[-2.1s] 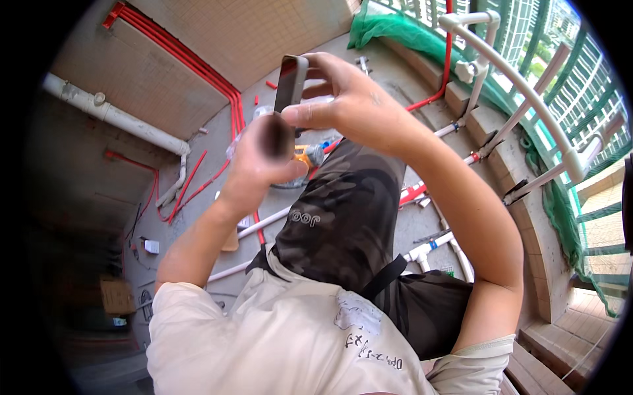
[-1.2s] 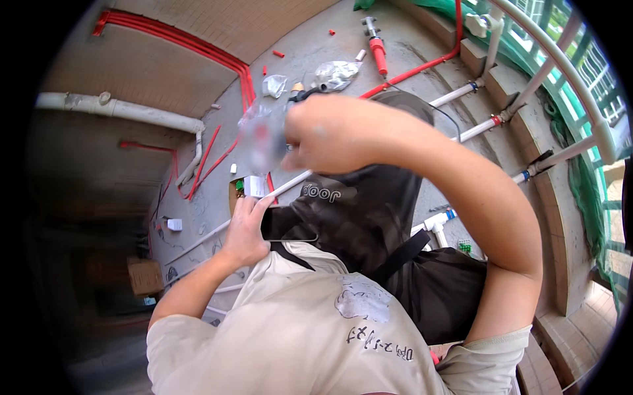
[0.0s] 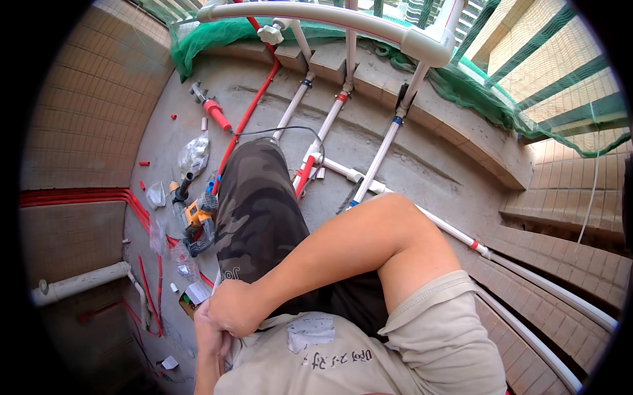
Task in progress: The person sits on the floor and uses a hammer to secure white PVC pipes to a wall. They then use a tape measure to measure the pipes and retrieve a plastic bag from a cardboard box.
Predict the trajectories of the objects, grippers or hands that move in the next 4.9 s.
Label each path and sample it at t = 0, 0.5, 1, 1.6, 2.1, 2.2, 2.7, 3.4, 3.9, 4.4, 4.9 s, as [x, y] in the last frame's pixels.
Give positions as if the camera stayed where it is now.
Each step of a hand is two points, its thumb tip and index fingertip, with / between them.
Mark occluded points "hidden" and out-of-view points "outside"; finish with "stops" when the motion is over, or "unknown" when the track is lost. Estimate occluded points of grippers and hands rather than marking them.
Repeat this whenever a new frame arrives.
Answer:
wooden-handled hammer: hidden hidden [398, 234] [398, 234] [414, 237] [414, 237] [419, 234] [384, 194] [388, 198] [388, 197] [384, 184]
metal pipe hook nail: hidden hidden hidden hidden [251, 172] [239, 165] [328, 95] [341, 81] [350, 73] stops
left hand: [239, 320]/[235, 304] [199, 293]/[201, 290] [215, 227]/[217, 226] [290, 176]/[292, 174] [242, 167]/[253, 165] [232, 165]/[238, 162] [327, 90]/[327, 90] [350, 75]/[349, 76] [348, 74]/[338, 77] stops
right hand: [237, 328]/[235, 320] [227, 319]/[228, 317] [244, 185]/[254, 176] [363, 266]/[366, 265] [398, 264]/[411, 256] [400, 261]/[416, 253] [427, 259]/[430, 252] [401, 225]/[405, 218] [405, 229]/[407, 223] [404, 228]/[407, 221] [401, 213]/[404, 206]

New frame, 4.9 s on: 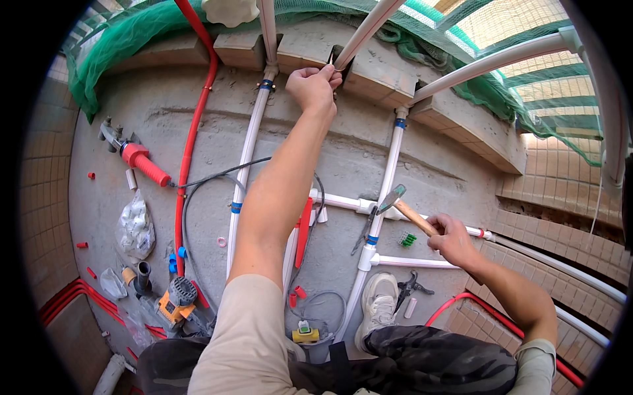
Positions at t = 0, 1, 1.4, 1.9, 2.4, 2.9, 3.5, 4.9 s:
wooden-handled hammer: [415, 218] [390, 118] [395, 120] [383, 114] [370, 94] [369, 89] [380, 118] [364, 105]
left hand: [329, 66]/[320, 70] [327, 68]/[329, 68] [327, 70]/[327, 69] [313, 76]/[323, 72] [304, 77]/[320, 74] [305, 75]/[322, 72] [328, 55]/[318, 48] [371, 10]/[363, 9]
right hand: [433, 241]/[429, 228] [408, 135]/[407, 118] [412, 137]/[412, 120] [401, 128]/[399, 111] [380, 107]/[383, 98] [380, 100]/[384, 91] [388, 132]/[396, 125] [379, 116]/[379, 104]

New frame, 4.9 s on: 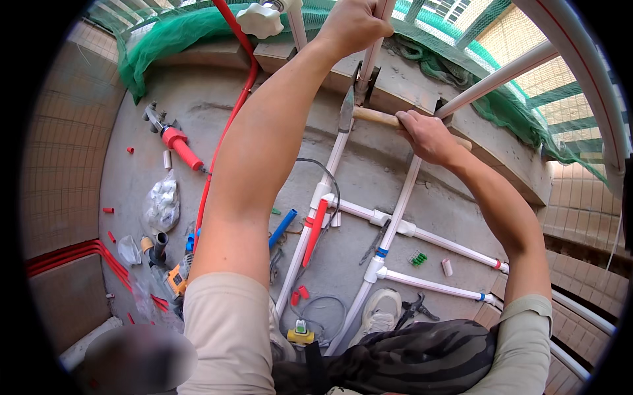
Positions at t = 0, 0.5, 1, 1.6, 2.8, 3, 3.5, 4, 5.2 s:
wooden-handled hammer: [386, 119] [379, 131] [386, 113] [376, 123] [379, 114] [380, 108] [377, 155] [408, 238] [423, 278]
left hand: [388, 27]/[382, 26] [387, 25]/[380, 25] [385, 24]/[384, 25] [385, 24]/[383, 23] [387, 25]/[385, 25] [385, 26]/[383, 25] [390, 33]/[381, 28] [356, 27]/[357, 12] [289, 230]/[293, 226]
right hand: [400, 131]/[402, 119] [392, 146]/[391, 131] [399, 132]/[398, 118] [395, 134]/[392, 119] [396, 131]/[395, 115] [395, 127]/[394, 111] [393, 174]/[391, 155] [408, 256]/[412, 241] [409, 304]/[411, 295]

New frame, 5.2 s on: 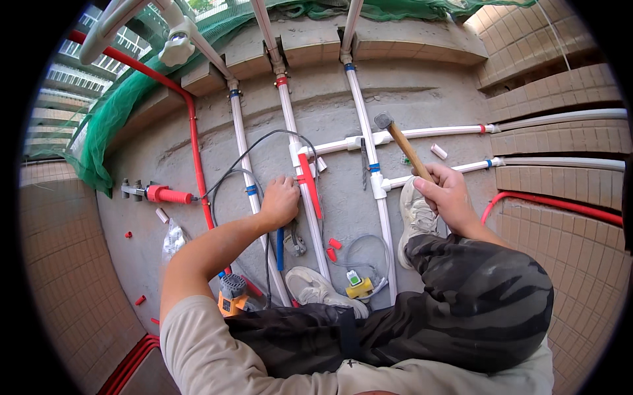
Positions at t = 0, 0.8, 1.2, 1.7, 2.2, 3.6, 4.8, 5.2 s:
wooden-handled hammer: [409, 153] [420, 67] [432, 43] [417, 75] [423, 61] stops
metal pipe hook nail: hidden [370, 114] [374, 99] [338, 67] [340, 56] [338, 46] hidden [340, 48]
left hand: [289, 203]/[290, 198] [370, 123]/[370, 122] [369, 91]/[369, 86] [338, 69]/[337, 68] [335, 50]/[333, 51] [339, 51]/[335, 47] [330, 52]/[334, 38] [333, 53]/[335, 30]
right hand: [416, 181]/[413, 177] [377, 110]/[377, 120] [378, 89]/[378, 93] [404, 104]/[410, 93] [345, 55]/[340, 56] [342, 48]/[338, 52] stops

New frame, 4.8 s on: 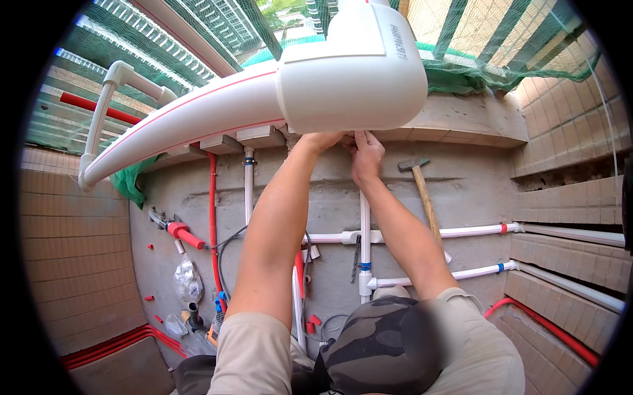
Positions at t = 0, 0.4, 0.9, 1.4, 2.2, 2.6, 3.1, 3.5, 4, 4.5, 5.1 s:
wooden-handled hammer: [423, 195] [423, 195] [423, 195] [421, 194] [404, 178] [378, 160] [374, 149] [371, 158] [373, 154] [379, 152] [382, 156]
left hand: [344, 129]/[351, 111] [345, 133]/[349, 105] [352, 130]/[344, 120] [356, 122]/[351, 119] [359, 124]/[360, 123] [344, 133]/[357, 123] [338, 137]/[356, 121] [338, 136]/[356, 122] [321, 142]/[330, 140] [353, 74]/[354, 58] [353, 71]/[352, 60]
right hand: [357, 127]/[349, 130] [357, 130]/[349, 127] [397, 189]/[401, 176] [437, 221]/[443, 206] [448, 188]/[450, 173] [427, 158]/[428, 144] [421, 146]/[422, 133] [423, 152]/[423, 138] [421, 151]/[420, 137] [419, 150]/[420, 138] [418, 158]/[419, 144]

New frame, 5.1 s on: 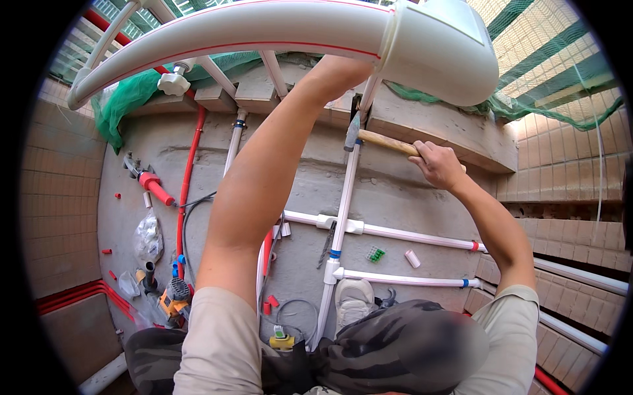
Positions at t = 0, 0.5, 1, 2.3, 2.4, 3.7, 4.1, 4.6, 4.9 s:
wooden-handled hammer: [391, 143] [390, 139] [389, 138] [348, 259] [347, 264] [353, 248] [382, 246] [401, 249] [403, 251]
metal pipe hook nail: hidden hidden hidden hidden hidden hidden [229, 115] [225, 102] [233, 101]
left hand: [381, 60]/[381, 51] [378, 60]/[377, 53] [367, 61]/[372, 57] [209, 266]/[207, 258] [215, 269]/[214, 261] [265, 169]/[254, 162] [216, 113]/[224, 114] [219, 106]/[223, 105] [228, 105]/[230, 104]
right hand: [412, 160]/[416, 148] [412, 155]/[417, 144] [409, 155]/[414, 144] [382, 263]/[383, 244] [380, 268]/[381, 249] [376, 271]/[396, 261] [398, 271]/[416, 271] [414, 275]/[430, 280] [413, 277]/[430, 281]

